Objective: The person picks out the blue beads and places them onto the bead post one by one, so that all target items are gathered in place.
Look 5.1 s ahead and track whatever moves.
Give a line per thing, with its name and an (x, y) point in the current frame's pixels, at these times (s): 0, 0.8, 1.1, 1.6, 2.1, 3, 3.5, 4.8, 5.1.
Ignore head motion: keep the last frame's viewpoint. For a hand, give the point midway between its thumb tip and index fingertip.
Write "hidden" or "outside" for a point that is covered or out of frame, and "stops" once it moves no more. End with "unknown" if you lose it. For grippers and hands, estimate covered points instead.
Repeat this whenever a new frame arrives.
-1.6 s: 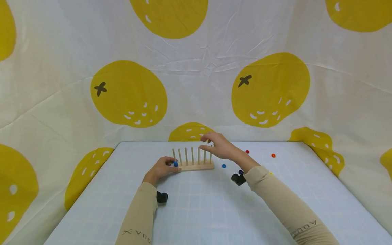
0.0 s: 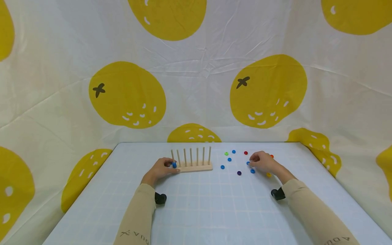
blue bead: (248, 163) (247, 164) (245, 161) (238, 158) (229, 157) (208, 156) (191, 154) (173, 149) (172, 149)
right hand: (250, 164) (248, 166) (245, 164) (237, 160) (229, 159) (206, 160) (190, 156) (171, 150) (170, 151)

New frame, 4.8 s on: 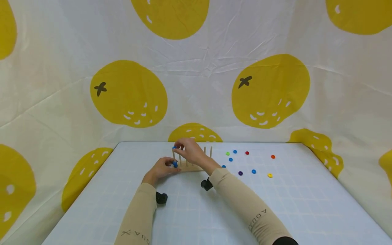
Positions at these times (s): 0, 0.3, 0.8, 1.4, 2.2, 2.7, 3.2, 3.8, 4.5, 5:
blue bead: (174, 148) (174, 149) (174, 152) (174, 153) (175, 162) stops
right hand: (172, 150) (171, 151) (171, 154) (172, 155) (191, 148) (208, 149) (225, 151) (245, 161) (253, 173) (252, 177)

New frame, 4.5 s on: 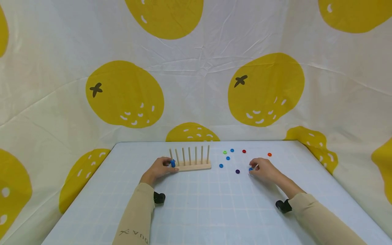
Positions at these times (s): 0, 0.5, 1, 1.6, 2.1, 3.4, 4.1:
blue bead: (251, 169) (249, 173) (246, 170) (237, 162) (224, 158) (182, 151) (171, 148)
right hand: (250, 171) (249, 175) (246, 174) (237, 166) (223, 162) (180, 155) (169, 150)

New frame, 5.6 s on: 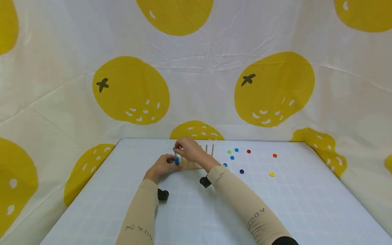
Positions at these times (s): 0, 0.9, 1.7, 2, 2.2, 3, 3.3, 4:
right hand: (173, 151) (198, 146) (230, 147) (235, 150) (237, 150) (236, 154) (236, 156) (233, 152)

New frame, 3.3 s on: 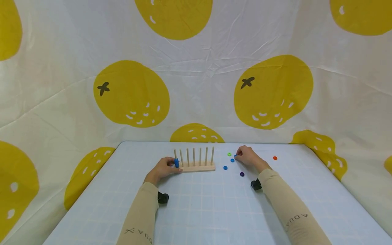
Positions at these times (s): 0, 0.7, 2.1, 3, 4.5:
blue bead: (235, 156) (234, 152) (216, 155) (194, 153) (175, 151)
right hand: (236, 158) (233, 154) (214, 159) (192, 157) (173, 153)

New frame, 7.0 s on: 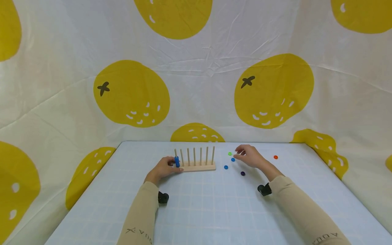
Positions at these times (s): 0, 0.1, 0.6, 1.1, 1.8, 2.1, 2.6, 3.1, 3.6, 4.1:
blue bead: (233, 160) (233, 160) (233, 160) (232, 161) (230, 159) (226, 157) (219, 156) (207, 155) (194, 153) (182, 149)
right hand: (235, 155) (235, 156) (234, 161) (233, 163) (230, 161) (226, 159) (218, 158) (205, 158) (192, 157) (181, 153)

